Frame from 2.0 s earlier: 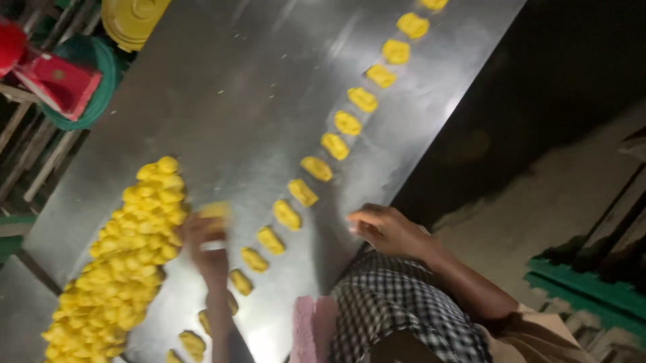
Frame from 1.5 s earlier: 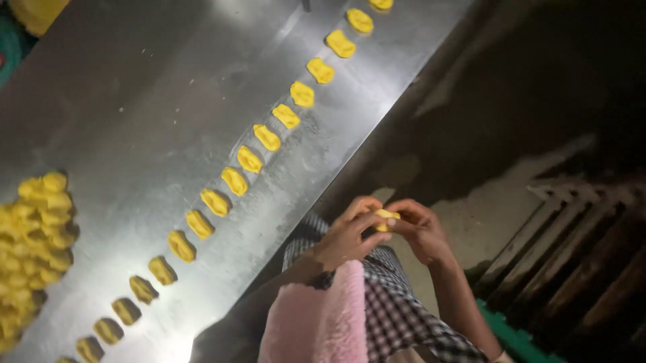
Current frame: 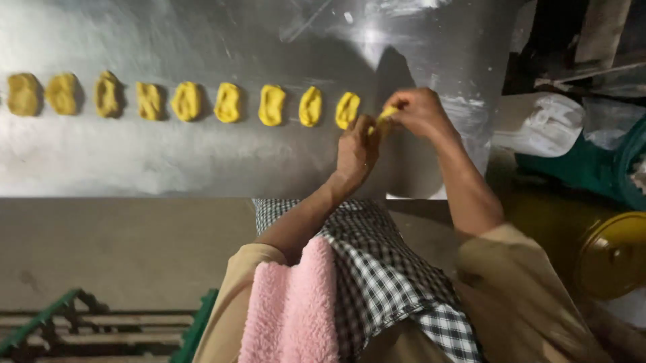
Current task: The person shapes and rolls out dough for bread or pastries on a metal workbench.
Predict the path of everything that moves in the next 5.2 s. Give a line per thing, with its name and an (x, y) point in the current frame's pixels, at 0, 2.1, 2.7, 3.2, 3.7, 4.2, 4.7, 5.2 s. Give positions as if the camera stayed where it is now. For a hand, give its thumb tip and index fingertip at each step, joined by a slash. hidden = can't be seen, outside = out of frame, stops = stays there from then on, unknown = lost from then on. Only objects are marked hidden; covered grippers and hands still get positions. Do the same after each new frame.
yellow dough piece: (386, 115) (386, 171) stops
yellow dough piece: hidden outside (224, 90) (396, 193) (427, 176) (407, 172) (421, 181) (421, 181)
left hand: (382, 129)/(375, 127) outside (248, 98)/(248, 89) (387, 190)/(385, 182) (412, 192)/(414, 179) (369, 191)/(376, 179) outside outside
right hand: (388, 115)/(386, 111) (399, 159)/(399, 163) (262, 117)/(265, 89) (395, 180)/(393, 176) (414, 168)/(425, 157) (425, 153)/(423, 146) (391, 162)/(390, 163) (387, 192)/(387, 184)

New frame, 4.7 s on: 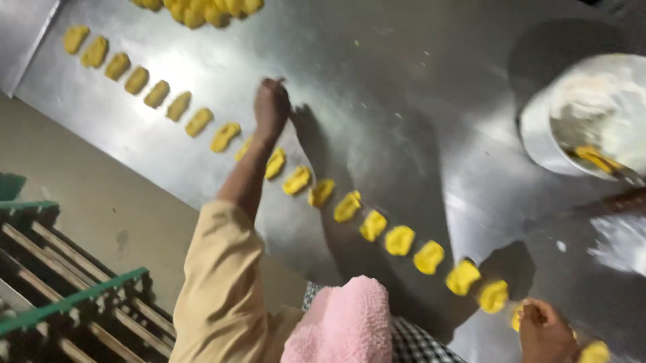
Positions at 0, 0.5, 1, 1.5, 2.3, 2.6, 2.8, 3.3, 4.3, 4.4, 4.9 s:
yellow dough piece: hidden outside (428, 176) outside outside (619, 355) (641, 355) (642, 346) hidden hidden hidden
left hand: (286, 91)/(288, 85) (255, 10)/outside (412, 178)/(416, 159) outside/(578, 358) outside outside outside outside/(495, 350) outside outside (199, 321)/(199, 322)
right hand: (537, 310)/(536, 311) (508, 334)/(505, 323) (481, 257)/(482, 243) outside/(574, 348) (617, 361)/(612, 344) (619, 353)/(623, 341) outside outside (321, 325)/(302, 326) (306, 319)/(288, 320) (189, 254)/(167, 253)

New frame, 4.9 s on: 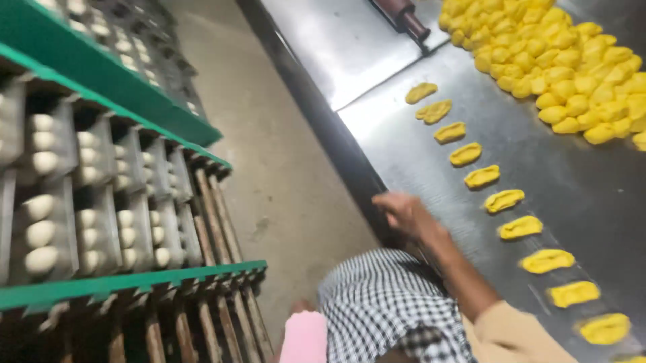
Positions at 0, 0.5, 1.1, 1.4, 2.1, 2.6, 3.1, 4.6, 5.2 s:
dark wooden rolling pin: (392, 6) (392, 6) outside outside outside outside outside (379, 47) (366, 37)
left hand: (305, 285)/(302, 285) (310, 237)/(309, 236) (271, 128)/(269, 131) outside (334, 14)/(339, 5) (341, 6)/(334, 13) outside (370, 23)/(352, 27) (354, 29)/(345, 33)
right hand: (390, 218)/(375, 207) (414, 129)/(418, 113) (428, 48)/(435, 42) (397, 85)/(403, 81) (419, 71)/(419, 81) (417, 85)/(415, 99) (437, 70)/(432, 84) (422, 123)/(418, 133) (410, 122)/(409, 130)

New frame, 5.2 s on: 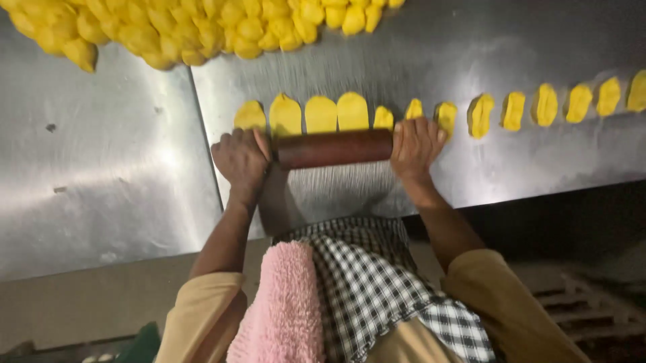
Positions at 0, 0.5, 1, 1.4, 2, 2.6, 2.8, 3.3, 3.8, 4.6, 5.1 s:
dark wooden rolling pin: (334, 149) (363, 129) (367, 125) (366, 127) (415, 137) (420, 94) (412, 85) (421, 108) (429, 111) (439, 120) (455, 115)
left hand: (256, 126)/(253, 136) (277, 113)/(274, 129) (294, 99)/(286, 106) (294, 103)/(286, 122) (338, 114)/(335, 131) (357, 71)/(341, 86) (350, 64)/(332, 80) (352, 96)/(347, 103) (363, 92)/(355, 102) (367, 99)/(356, 104) (375, 101)/(372, 113)
right hand: (396, 120)/(400, 123) (424, 108)/(428, 118) (434, 107)/(439, 112) (433, 108)/(433, 111) (476, 120)/(476, 125) (488, 71)/(491, 81) (478, 65)/(481, 72) (487, 91)/(488, 97) (495, 90)/(500, 90) (504, 90)/(506, 98) (516, 98)/(518, 102)

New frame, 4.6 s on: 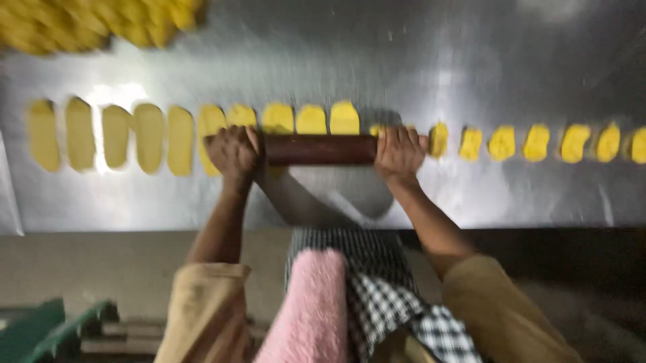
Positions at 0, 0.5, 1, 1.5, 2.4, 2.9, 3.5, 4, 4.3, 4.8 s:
dark wooden rolling pin: (320, 149) (328, 147) (317, 147) (321, 150) (320, 160) (330, 146) (346, 160) (369, 169) (370, 157) (368, 178)
left hand: (249, 124)/(240, 128) (248, 128)/(247, 140) (244, 128)/(237, 145) (240, 133)/(235, 148) (258, 142)/(248, 146) (258, 119)/(246, 135) (270, 138)/(269, 151) (292, 155)/(288, 168) (296, 147)/(286, 165) (289, 163)/(290, 174)
right hand: (378, 124)/(382, 132) (385, 134)/(390, 137) (382, 120)/(386, 121) (385, 117)/(389, 122) (387, 144)/(392, 146) (388, 114)/(401, 121) (416, 141)/(420, 147) (437, 135)/(444, 138) (432, 118)/(445, 128) (436, 155)/(444, 155)

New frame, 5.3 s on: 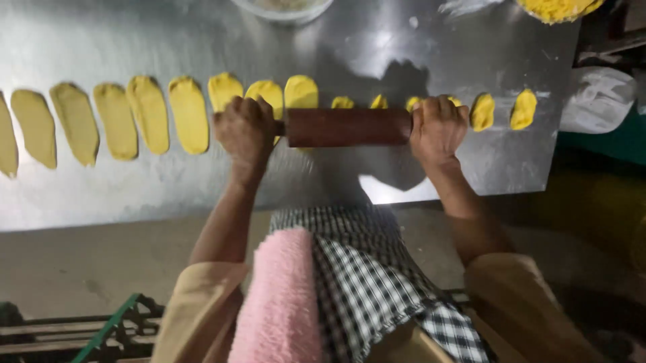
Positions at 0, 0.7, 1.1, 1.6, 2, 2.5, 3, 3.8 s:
dark wooden rolling pin: (348, 127) (331, 111) (334, 157) (377, 164) (373, 153) (378, 165) (442, 161) (442, 148)
left hand: (251, 99)/(250, 116) (247, 88)/(238, 102) (249, 141)/(245, 140) (296, 158)/(292, 165) (296, 130)/(282, 146) (293, 142)/(290, 154) (353, 154)/(345, 169) (379, 173)/(366, 174)
right hand: (414, 104)/(417, 110) (397, 77)/(407, 89) (402, 131)/(412, 124) (439, 135)/(444, 133) (442, 117)/(452, 127) (449, 152)/(455, 150) (509, 139)/(511, 142) (508, 110)/(522, 127)

